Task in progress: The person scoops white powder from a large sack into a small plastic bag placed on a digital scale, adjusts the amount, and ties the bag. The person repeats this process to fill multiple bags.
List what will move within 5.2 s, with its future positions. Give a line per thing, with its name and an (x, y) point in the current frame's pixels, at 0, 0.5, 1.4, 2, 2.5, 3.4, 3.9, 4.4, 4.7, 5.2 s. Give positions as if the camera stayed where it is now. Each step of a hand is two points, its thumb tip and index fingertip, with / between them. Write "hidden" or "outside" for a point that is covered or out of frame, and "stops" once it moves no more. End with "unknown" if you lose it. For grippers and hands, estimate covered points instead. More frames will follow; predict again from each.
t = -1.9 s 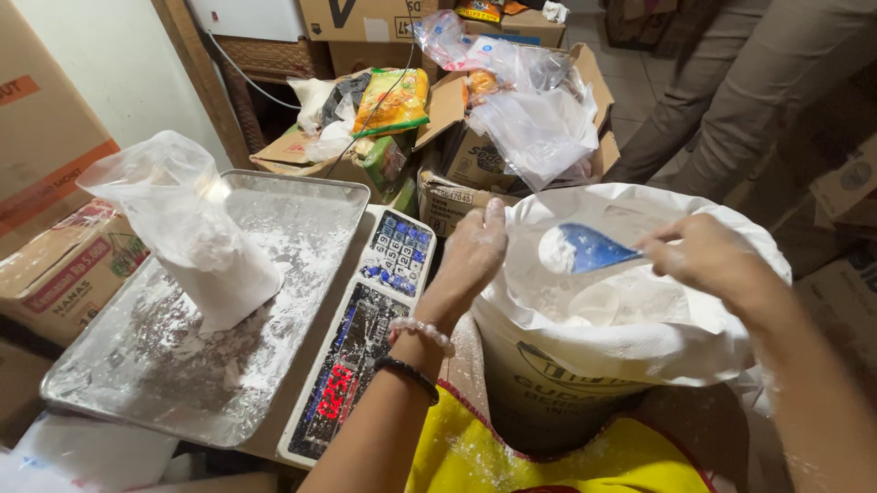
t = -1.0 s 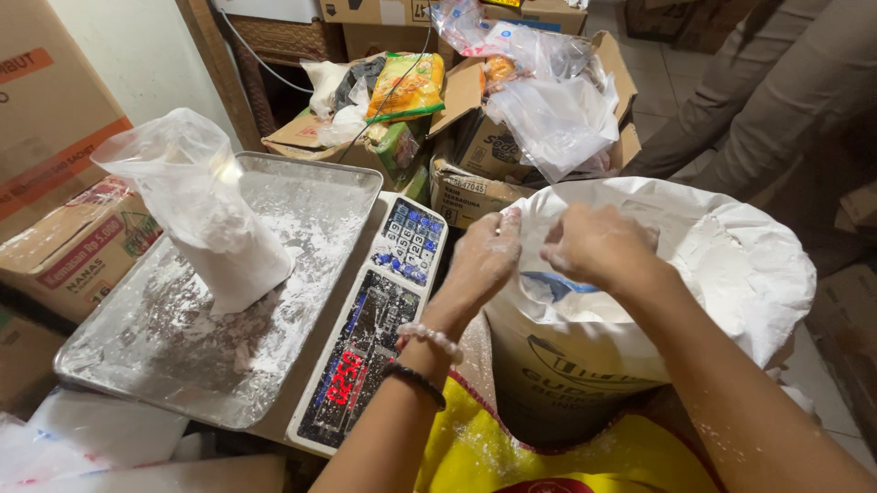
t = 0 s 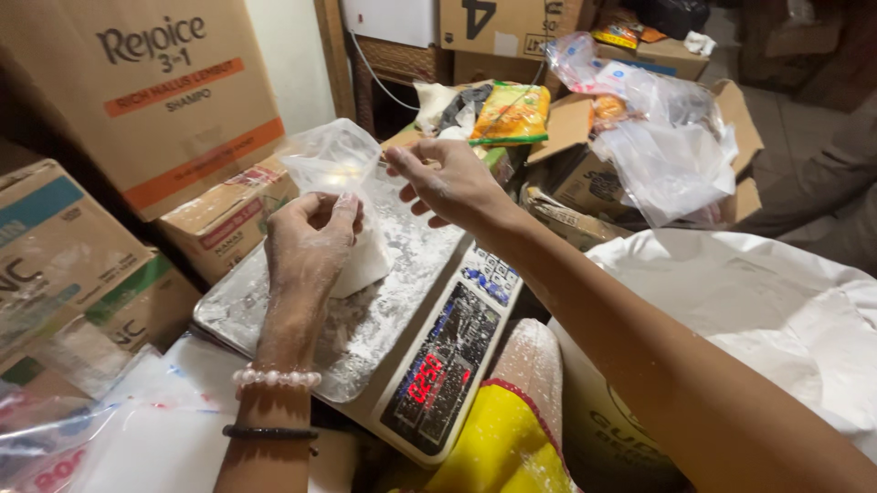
small clear plastic bag of white powder: (348, 212) (345, 220) (344, 219) (345, 222) (340, 219) (356, 244) (355, 239) (352, 242) (352, 250) (340, 230)
left hand: (352, 197)/(357, 211) (310, 152)/(295, 157) (273, 137)/(268, 124) (264, 138)/(261, 126) (255, 137)/(245, 130) (360, 209)/(353, 207) (342, 204)/(331, 206) (332, 168)/(336, 204) (339, 189)/(327, 198) (336, 187)/(334, 205)
right hand: (390, 151)/(395, 180) (350, 150)/(351, 150) (345, 141)/(341, 132) (357, 140)/(355, 136) (363, 170)/(378, 116) (270, 205)/(320, 188) (319, 202)/(328, 176) (306, 160)/(307, 195) (294, 157)/(291, 201) (289, 181)/(271, 199)

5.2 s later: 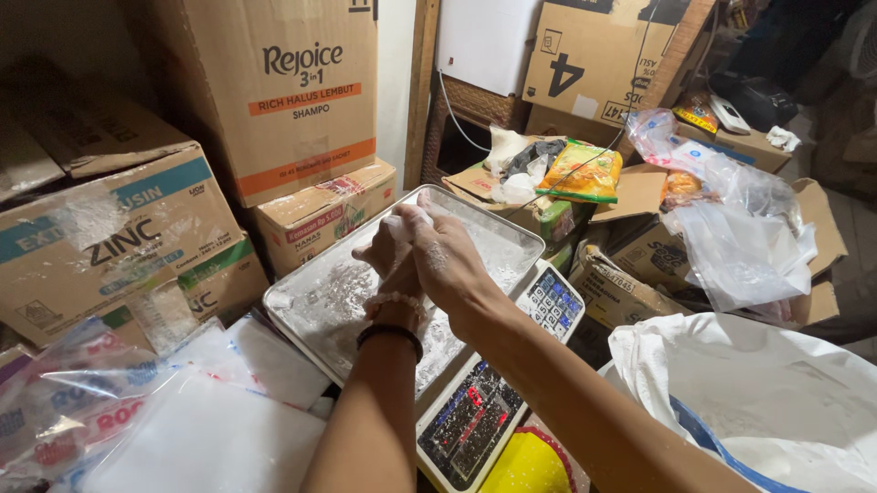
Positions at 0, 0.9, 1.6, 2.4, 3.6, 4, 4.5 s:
small clear plastic bag of white powder: (419, 253) hidden (422, 286) (441, 293) (417, 256) (418, 268) (429, 283)
left hand: (426, 214)/(418, 229) (452, 219)/(428, 222) (451, 251)/(449, 259) (437, 241)/(452, 234) (418, 234)/(413, 245) (423, 244)/(424, 252) (416, 251)/(409, 251)
right hand: (411, 208)/(386, 219) (427, 243)/(425, 202) (450, 240)/(464, 241) (445, 213)/(437, 208) (429, 228)/(416, 238) (423, 255)/(408, 266) (431, 244)/(423, 242)

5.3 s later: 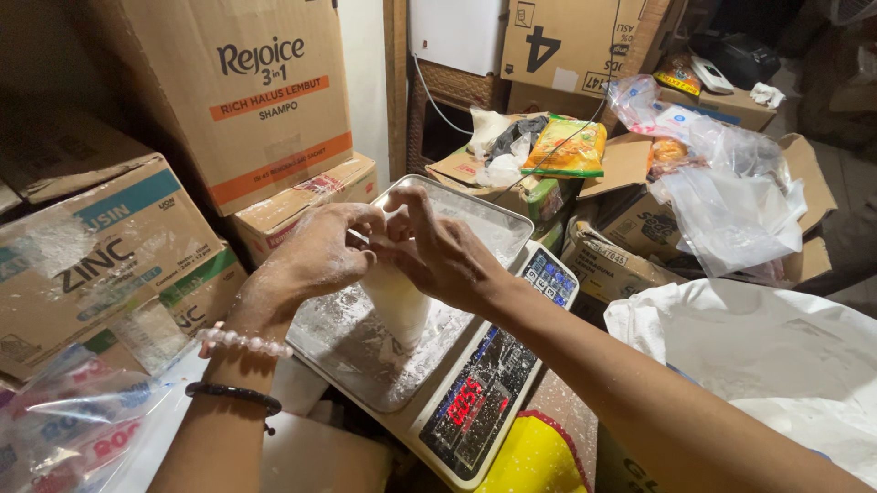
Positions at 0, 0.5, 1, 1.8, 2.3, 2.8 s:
left hand: (361, 257)/(379, 245) (385, 239)/(391, 236) (386, 233)/(384, 231) (378, 222)/(384, 219) (377, 224)/(387, 237) (385, 216)/(386, 228)
right hand: (384, 251)/(394, 202) (398, 236)/(407, 195) (400, 225)/(395, 219) (393, 222)/(400, 219) (393, 237)/(382, 222) (398, 254)/(401, 243)

